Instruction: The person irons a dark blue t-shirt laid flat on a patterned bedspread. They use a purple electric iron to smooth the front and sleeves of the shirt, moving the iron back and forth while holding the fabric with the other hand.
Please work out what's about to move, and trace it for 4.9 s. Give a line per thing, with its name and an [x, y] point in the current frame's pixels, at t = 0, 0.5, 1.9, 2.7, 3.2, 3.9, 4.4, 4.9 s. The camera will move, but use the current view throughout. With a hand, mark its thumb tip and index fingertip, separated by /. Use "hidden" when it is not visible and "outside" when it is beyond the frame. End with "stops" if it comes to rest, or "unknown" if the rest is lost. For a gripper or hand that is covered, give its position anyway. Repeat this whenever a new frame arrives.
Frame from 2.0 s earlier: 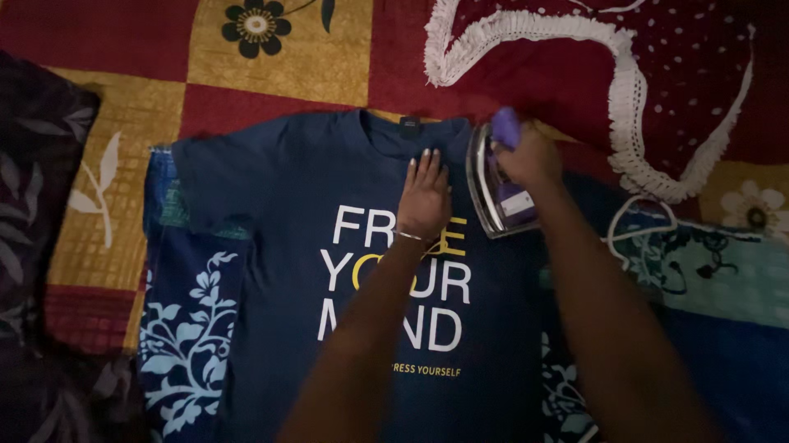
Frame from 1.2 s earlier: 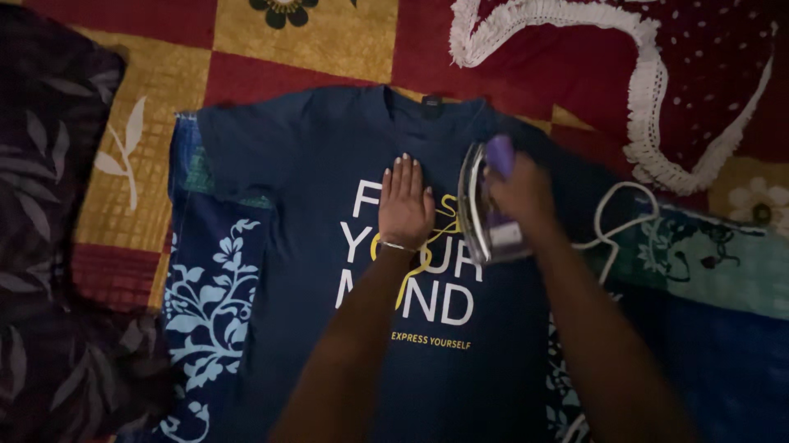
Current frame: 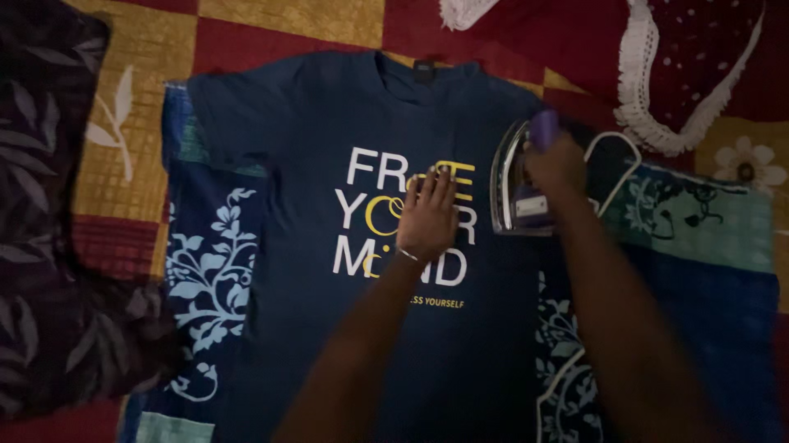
purple electric iron: [526, 180] [526, 222] [511, 254] [519, 180] [506, 190] [467, 196] [456, 123] [444, 153]
left hand: [460, 209]/[453, 175] [458, 224]/[451, 189] [440, 289]/[433, 255] [438, 280]/[432, 245] [427, 262]/[411, 228] [394, 207]/[379, 176] [365, 190]/[347, 158] [361, 185]/[344, 154]
right hand: [526, 148]/[548, 143] [523, 188]/[545, 188] [514, 226]/[527, 224] [523, 151]/[540, 151] [506, 177]/[519, 167] [453, 161]/[471, 160] [445, 88]/[460, 91] [434, 118]/[451, 128]

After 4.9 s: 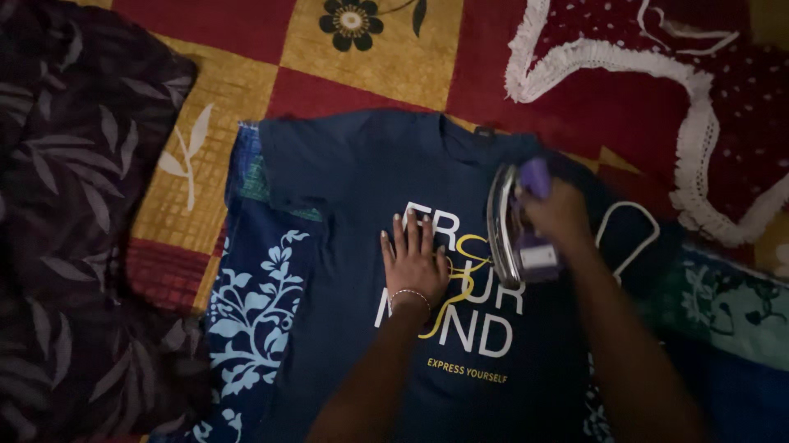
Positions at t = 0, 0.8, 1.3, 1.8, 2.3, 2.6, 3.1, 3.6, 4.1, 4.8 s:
purple electric iron: [525, 225] [493, 171] [473, 193] [458, 193] [450, 223] [434, 170] [433, 178] [420, 200] [377, 224] [373, 215]
left hand: [441, 250]/[424, 216] [432, 237]/[415, 205] [421, 212]/[410, 185] [412, 205]/[393, 179] [385, 194]/[375, 169] [366, 169]/[354, 144] [356, 110]/[355, 102] [328, 182]/[317, 151] [300, 169]/[289, 141] [299, 175]/[296, 150]
right hand: [521, 191]/[534, 202] [486, 140]/[503, 147] [464, 161]/[480, 167] [441, 165]/[464, 157] [432, 190]/[454, 186] [414, 138]/[440, 138] [418, 153]/[434, 154] [404, 170]/[422, 171] [363, 190]/[383, 191] [359, 178]/[381, 174]

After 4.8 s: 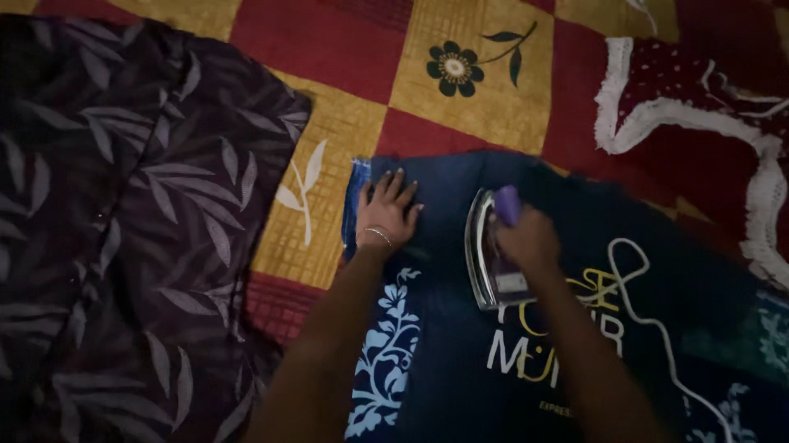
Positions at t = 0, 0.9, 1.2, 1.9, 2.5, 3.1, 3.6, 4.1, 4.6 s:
purple electric iron: [502, 249] [502, 217] [468, 244] [456, 256] [430, 239] [420, 239] [451, 236] [493, 223] [506, 223]
left hand: [420, 205]/[415, 181] [396, 179]/[379, 149] [388, 177]/[378, 150] [392, 191]/[386, 159] [380, 226]/[365, 197] [378, 225]/[359, 196] [385, 235]/[380, 198] [394, 228]/[381, 200] [393, 226]/[382, 198]
right hand: [490, 213]/[509, 209] [494, 182]/[507, 190] [464, 214]/[479, 216] [450, 227]/[471, 225] [410, 214]/[432, 206] [400, 214]/[419, 205] [439, 210]/[459, 209] [489, 193]/[507, 198] [505, 192]/[523, 199]

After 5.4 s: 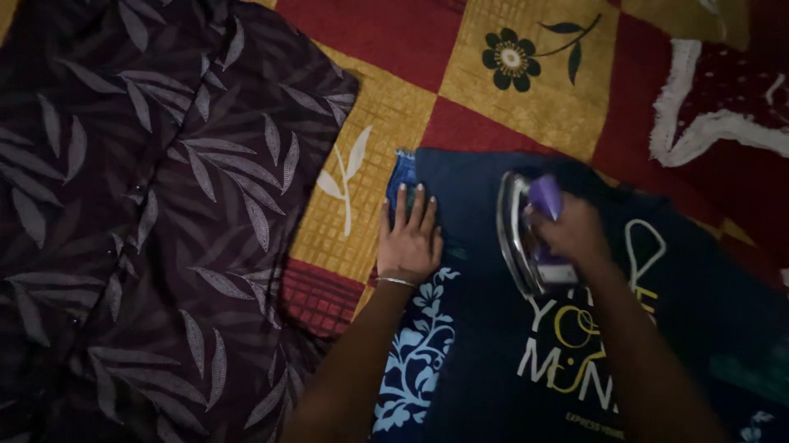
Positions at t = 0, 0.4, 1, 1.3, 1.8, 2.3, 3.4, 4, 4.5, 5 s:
purple electric iron: [538, 236] [558, 210] [512, 246] [518, 218] [498, 219] [467, 230] [512, 297] [492, 366] [491, 365] [489, 353]
left hand: [438, 231]/[431, 197] [436, 231]/[430, 198] [435, 234]/[430, 197] [437, 232]/[430, 200] [431, 235]/[427, 200] [433, 235]/[419, 198] [448, 252]/[439, 214] [439, 319]/[440, 284] [436, 369]/[432, 332] [433, 364]/[429, 327]
right hand: [530, 212]/[540, 209] [558, 181]/[568, 185] [506, 214]/[532, 216] [519, 188]/[536, 197] [490, 185]/[506, 189] [453, 197]/[474, 197] [508, 266]/[531, 270] [487, 333]/[505, 337] [483, 336]/[499, 338] [490, 325]/[512, 329]

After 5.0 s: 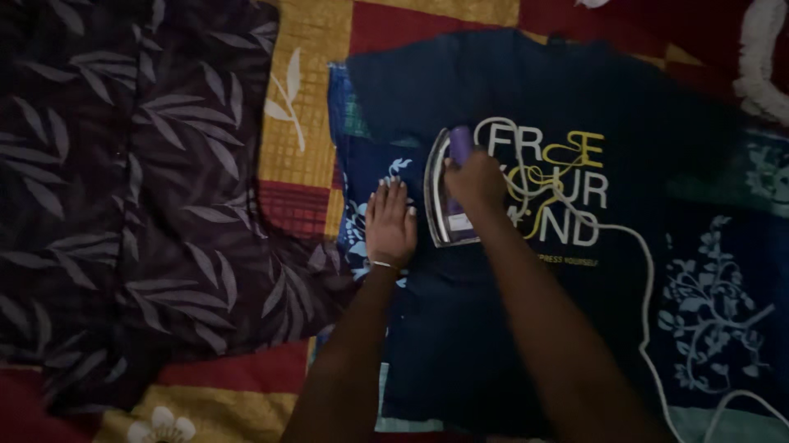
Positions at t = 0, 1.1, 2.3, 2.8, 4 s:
purple electric iron: [455, 190] [496, 188] [551, 230] [488, 264] [452, 262]
left hand: [412, 213]/[402, 185] [453, 192]/[441, 164] [451, 185]/[437, 157] [430, 187]/[430, 159] [413, 284]/[404, 251]
right hand: [449, 163]/[471, 164] [487, 160]/[504, 165] [555, 210]/[563, 218] [473, 245]/[490, 238] [438, 236]/[457, 237]

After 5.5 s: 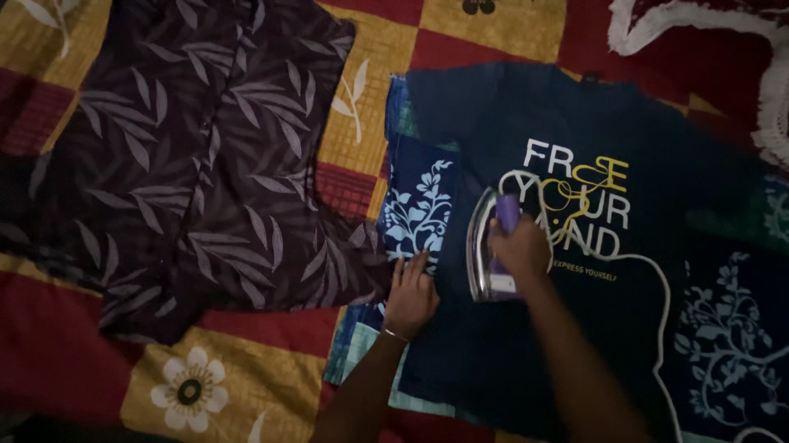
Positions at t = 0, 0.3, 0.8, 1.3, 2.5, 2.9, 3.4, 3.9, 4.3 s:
purple electric iron: [497, 246] [480, 224] [481, 220] [489, 256] [476, 312] [477, 298] [484, 318] stops
left hand: [433, 287]/[425, 278] [435, 294]/[426, 284] [435, 293]/[425, 278] [434, 280]/[424, 256] [426, 322]/[419, 292] [423, 341]/[420, 309] [456, 379]/[464, 346] [476, 391]/[473, 351] [468, 377]/[464, 341]
right hand: [489, 224]/[509, 229] [472, 198]/[491, 200] [472, 198]/[489, 200] [480, 230]/[496, 231] [465, 285]/[485, 284] [466, 271]/[484, 272] [473, 289]/[487, 296] [472, 284]/[490, 288] [471, 284]/[490, 287]

